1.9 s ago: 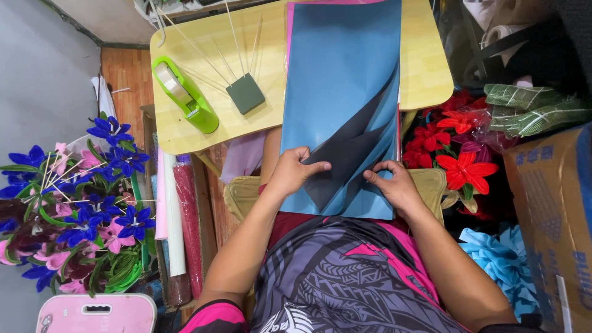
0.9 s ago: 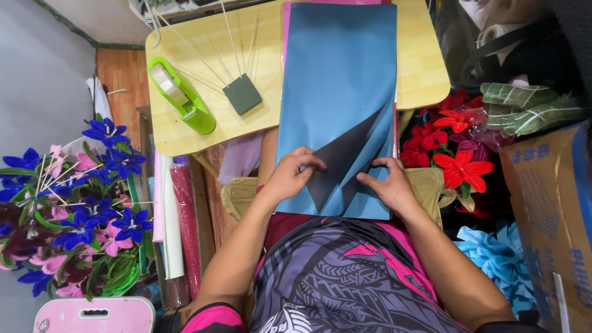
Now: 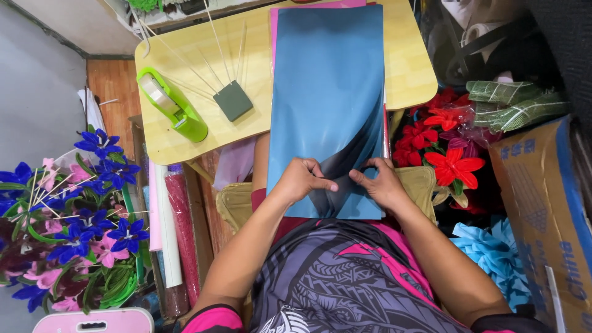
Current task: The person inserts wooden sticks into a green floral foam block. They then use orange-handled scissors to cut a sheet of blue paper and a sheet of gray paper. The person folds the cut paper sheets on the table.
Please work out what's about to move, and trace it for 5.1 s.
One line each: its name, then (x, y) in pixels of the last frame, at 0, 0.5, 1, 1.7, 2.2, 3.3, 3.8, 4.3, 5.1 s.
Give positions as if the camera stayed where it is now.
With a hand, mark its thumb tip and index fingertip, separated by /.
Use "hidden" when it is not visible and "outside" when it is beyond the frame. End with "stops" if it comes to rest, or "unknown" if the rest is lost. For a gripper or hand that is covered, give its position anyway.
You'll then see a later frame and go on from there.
blue and gray wrapping paper sheets: (327, 111) (326, 111) (326, 110) (312, 98) (244, 101) (229, 109) (324, 110) (346, 114) (199, 91)
folded blue wrapping paper stack: hidden hidden hidden (345, 148) (327, 120) (334, 98) (409, 91) (487, 83) (351, 120)
left hand: (336, 189)/(321, 182) (333, 186)/(315, 182) (340, 196)/(317, 184) (287, 154)/(274, 139) (205, 145)/(183, 126) (165, 145)/(149, 125) (361, 199)/(371, 181) (292, 139)/(285, 117) (239, 102)/(238, 78)
right hand: (348, 170)/(363, 167) (353, 166)/(367, 169) (352, 160)/(375, 166) (367, 180)/(390, 145) (273, 188)/(272, 179) (364, 116)/(344, 134) unknown

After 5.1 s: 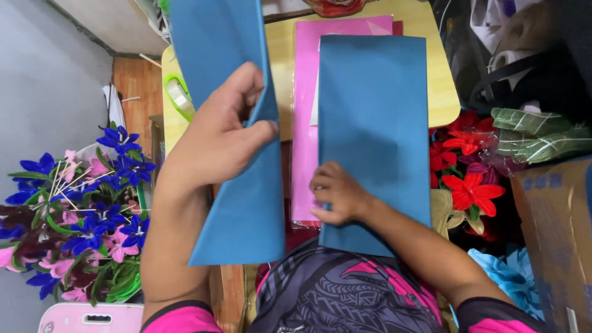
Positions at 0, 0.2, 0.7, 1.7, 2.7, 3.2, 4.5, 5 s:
blue and gray wrapping paper sheets: (231, 111) (261, 101) (343, 141) (336, 133) (332, 130) (333, 117) (343, 116) (339, 118)
folded blue wrapping paper stack: (374, 143) (363, 147) (387, 158) (398, 170) (398, 225) stops
orange-handled scissors: hidden hidden hidden hidden (404, 97) (452, 159) (444, 246) (443, 235)
left hand: (268, 123)/(270, 101) (307, 122)/(311, 100) (397, 184)/(393, 163) (292, 158)/(289, 147) (292, 157)/(288, 145) (303, 147)/(293, 140) (306, 155)/(311, 144) (306, 155)/(311, 145)
right hand: (311, 213)/(325, 204) (288, 211)/(301, 205) (389, 135)/(396, 129) (396, 137)/(403, 127) (407, 105)/(420, 91) (441, 180)/(449, 169) (443, 276)/(462, 270) (445, 263)/(460, 256)

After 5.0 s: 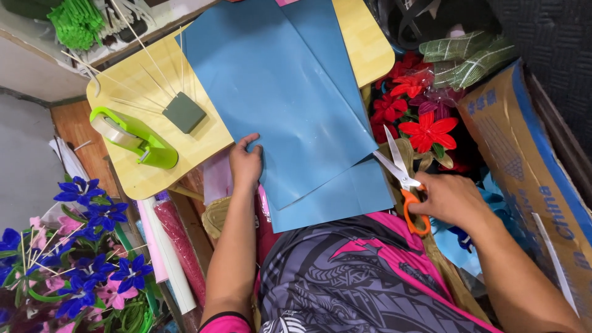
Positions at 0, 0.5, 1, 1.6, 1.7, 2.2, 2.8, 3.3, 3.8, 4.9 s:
orange-handled scissors: (406, 182) (386, 166) (395, 163) (382, 149) (391, 152) (389, 161) (395, 163) (395, 163) (396, 162) (393, 144)
left hand: (256, 148)/(258, 136) (260, 149)/(258, 137) (260, 146)/(255, 134) (254, 146)/(252, 132) (255, 145)/(252, 132) (324, 148)/(309, 125) (342, 144)/(326, 122) unknown
right hand: (415, 208)/(426, 197) (388, 193)/(402, 176) (390, 193)/(411, 178) (384, 180)/(415, 167) (389, 183)/(411, 156) (383, 189)/(405, 176) (388, 188)/(410, 178) (384, 193)/(411, 180) (396, 193)/(410, 180) (403, 172)/(406, 159)

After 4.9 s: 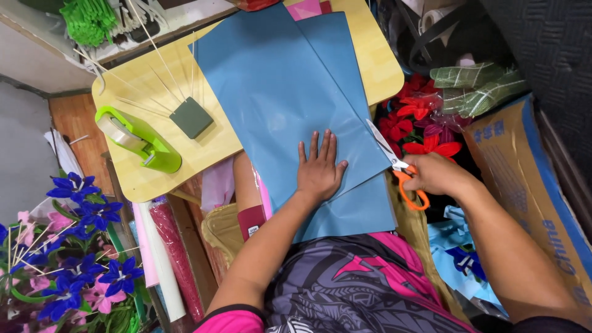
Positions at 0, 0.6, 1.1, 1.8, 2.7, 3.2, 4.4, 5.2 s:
blue and gray wrapping paper sheets: (287, 106) (286, 104) (285, 103) (286, 104) (293, 103) (298, 101) (290, 107) (297, 117)
orange-handled scissors: (399, 165) (387, 149) (374, 133) (363, 120) (333, 58) (320, 7) (336, 82) (379, 73)
left hand: (346, 161)/(334, 137) (346, 161)/(334, 137) (344, 163)/(335, 138) (344, 163)/(334, 139) (345, 166)/(337, 140) (343, 167)/(338, 140) (347, 118)/(333, 108) (238, 141)/(245, 138)
right hand: (407, 192)/(410, 180) (389, 176)/(398, 164) (372, 157)/(381, 147) (366, 136)/(371, 135) (337, 79)/(339, 74) (321, 31)/(329, 25) (332, 106)/(335, 103) (371, 92)/(386, 74)

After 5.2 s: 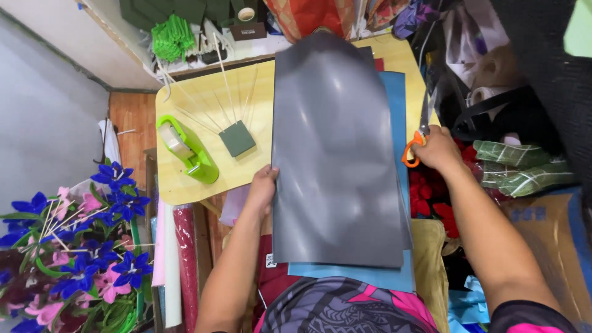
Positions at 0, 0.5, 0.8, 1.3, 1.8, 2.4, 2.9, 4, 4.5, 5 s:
left hand: (275, 167)/(282, 165) (281, 172)/(288, 172) (284, 169)/(291, 170) (290, 181)/(286, 160) (288, 177)/(295, 168) (281, 176)/(288, 166) (287, 171)/(292, 160) (381, 244)/(379, 220) (365, 222)/(357, 220) (362, 219)/(347, 197)
right hand: (412, 147)/(428, 133) (385, 183)/(393, 177) (381, 202)/(402, 198) (382, 212)/(404, 207) (392, 205)/(408, 187) (375, 224)/(400, 212) (394, 208)/(392, 204) (387, 196)/(386, 201) (384, 206)/(387, 200) (378, 205)/(389, 199)

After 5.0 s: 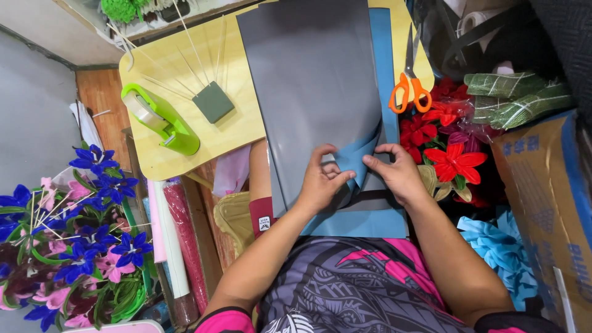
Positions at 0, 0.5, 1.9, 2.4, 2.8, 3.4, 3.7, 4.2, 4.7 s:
blue and gray wrapping paper sheets: (314, 102) (313, 104) (310, 101) (310, 101) (313, 103) (311, 105) (312, 111) stops
left hand: (351, 172)/(334, 151) (352, 170)/(344, 166) (350, 176)/(344, 159) (329, 163)/(323, 160) (354, 189)/(343, 157) (346, 175)/(339, 153) (318, 161)/(316, 141) (325, 160)/(329, 156) (358, 191)/(360, 185)
right hand: (366, 156)/(378, 148) (364, 157)/(376, 150) (358, 156)/(367, 149) (367, 160)/(372, 139) (356, 148)/(366, 142) (366, 155)/(359, 149) (380, 220)/(378, 198) (381, 192)/(377, 189) (368, 191)/(370, 181)

